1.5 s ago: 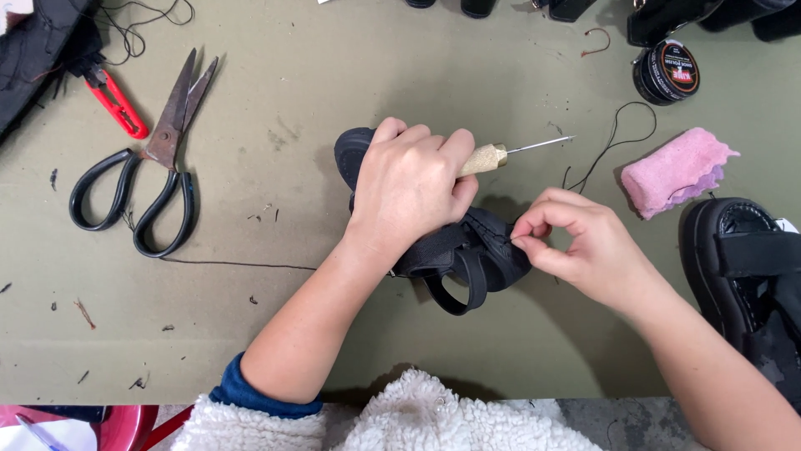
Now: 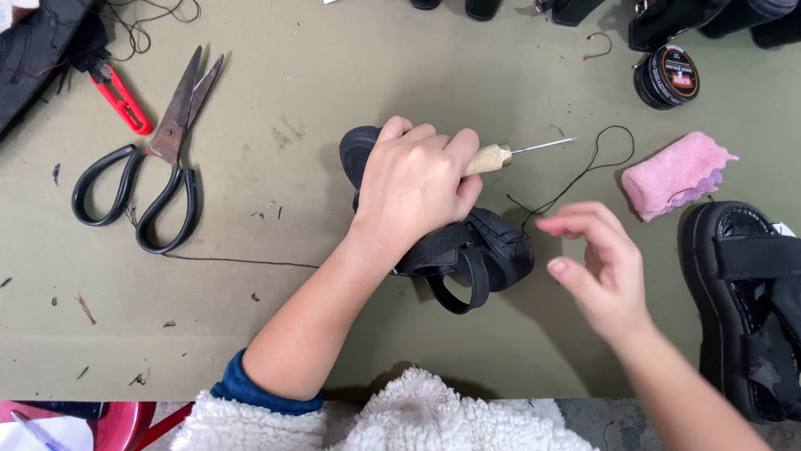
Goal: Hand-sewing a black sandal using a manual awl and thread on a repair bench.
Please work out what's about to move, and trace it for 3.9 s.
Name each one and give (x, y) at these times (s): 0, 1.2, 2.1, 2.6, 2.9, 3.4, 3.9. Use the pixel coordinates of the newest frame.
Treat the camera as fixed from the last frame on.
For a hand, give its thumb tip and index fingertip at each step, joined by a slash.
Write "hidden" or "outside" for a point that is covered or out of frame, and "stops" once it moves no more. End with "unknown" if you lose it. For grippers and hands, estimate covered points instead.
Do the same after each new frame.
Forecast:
black strappy sandal: (444, 237) (445, 237) (444, 235) (461, 239) (470, 230) (442, 222) (458, 185)
wooden-handled awl: (494, 157) (494, 157) (489, 149) (489, 153) (488, 155) (318, 81) (411, 90)
black sewing thread: (569, 188) (558, 238) (600, 277) (624, 299) stops
left hand: (459, 169)/(455, 171) (445, 166)/(442, 175) (453, 160)/(449, 165) (457, 167)/(449, 172) (450, 166)/(449, 174) (324, 113)/(308, 98) (382, 270)/(383, 268)
right hand: (546, 260)/(543, 225) (607, 244)/(598, 240) unknown

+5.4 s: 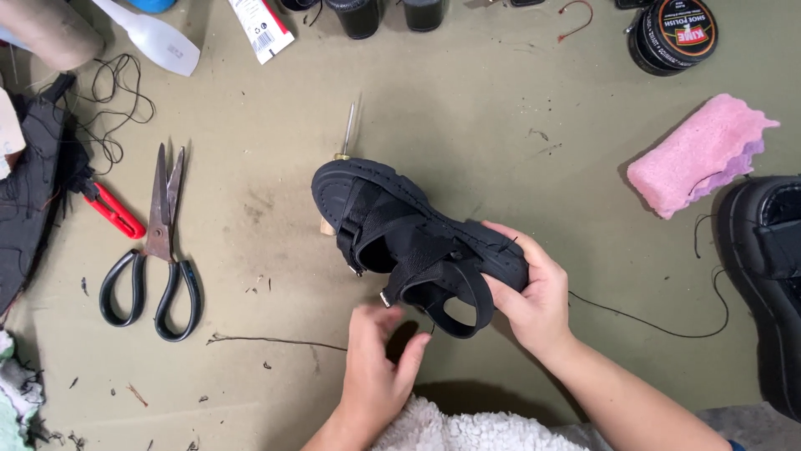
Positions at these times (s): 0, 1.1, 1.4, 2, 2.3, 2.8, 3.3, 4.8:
black strappy sandal: (416, 238) (407, 244) (406, 245) (408, 246) (406, 249) (399, 264) (395, 278) (396, 293)
black sewing thread: (432, 331) (374, 331) (427, 328) (426, 334) (422, 338) (372, 337) (349, 341) (616, 315)
left hand: (423, 339)/(398, 314) (447, 395)/(417, 393) (444, 400)/(411, 402) (435, 407)/(402, 414) (426, 412)/(398, 414) (432, 399)/(399, 408) (407, 352)/(408, 331) (240, 254)/(238, 223)
right hand: (476, 274)/(486, 226) (470, 276)/(478, 225) (471, 275)/(479, 227) (471, 279)/(479, 232) (467, 283)/(478, 234) (456, 298)/(471, 248) (448, 313)/(464, 259) (461, 311)/(460, 272)

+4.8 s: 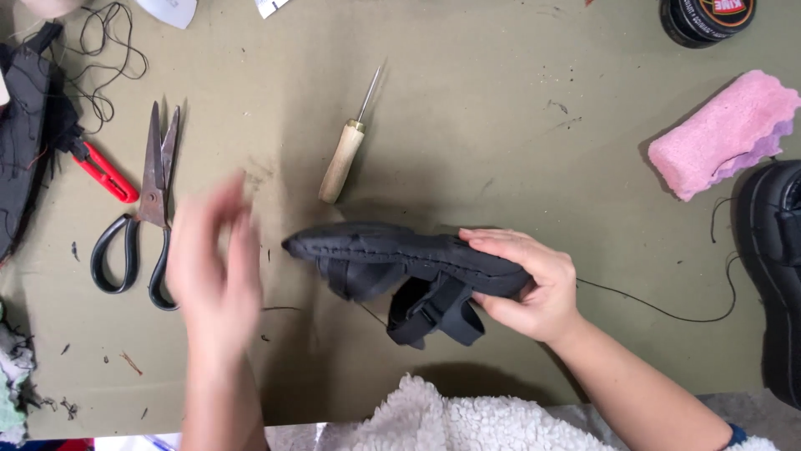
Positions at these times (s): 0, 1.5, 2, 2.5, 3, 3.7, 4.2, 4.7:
wooden-handled awl: (349, 140) (346, 232) (456, 303) (467, 299) (467, 296) (434, 312) (437, 303) (483, 288)
left hand: (242, 216)/(240, 183) (348, 295)/(351, 201) (390, 364)/(438, 304) (400, 346)/(453, 298) (405, 336)/(455, 297) (421, 331)/(464, 290) (426, 325)/(462, 288) (481, 313)/(450, 323)
right hand: (471, 287)/(474, 246) (482, 289)/(474, 247) (481, 299)/(473, 254) stops

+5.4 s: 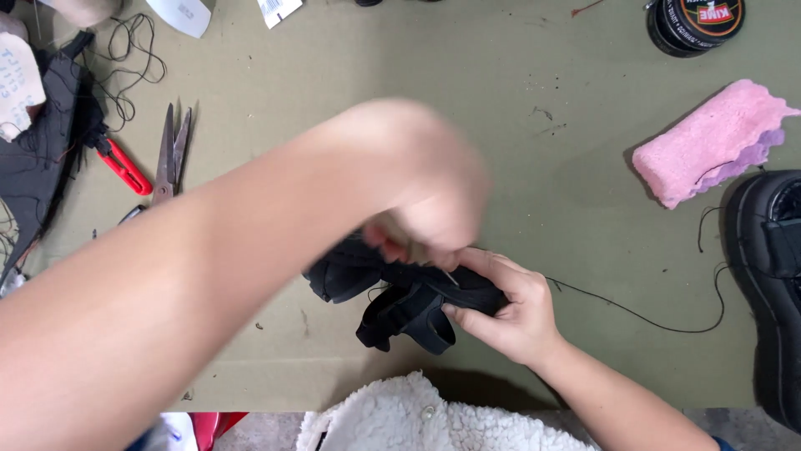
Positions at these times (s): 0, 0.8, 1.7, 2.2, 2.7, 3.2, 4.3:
black strappy sandal: (403, 283) (394, 263) (377, 270) (375, 273) (386, 266) (395, 263) (381, 248)
wooden-handled awl: (447, 274) (344, 261) (303, 223) (303, 221) (307, 216) (310, 215) (208, 285)
black sewing thread: (619, 307) (619, 307) (504, 269) (506, 262) (526, 285) (624, 313) (600, 331)
left hand: (445, 259)/(407, 265) (331, 292)/(349, 247) (325, 240)/(300, 209) (323, 240)/(299, 211) (326, 237)/(300, 210) (333, 236)/(305, 209) (238, 286)/(227, 271)
right hand: (449, 306)/(456, 261) (444, 292)/(451, 240) (478, 278)/(483, 272) (493, 271)/(489, 269) (519, 277)/(506, 281) (520, 275)/(505, 277) (498, 241)/(463, 226)

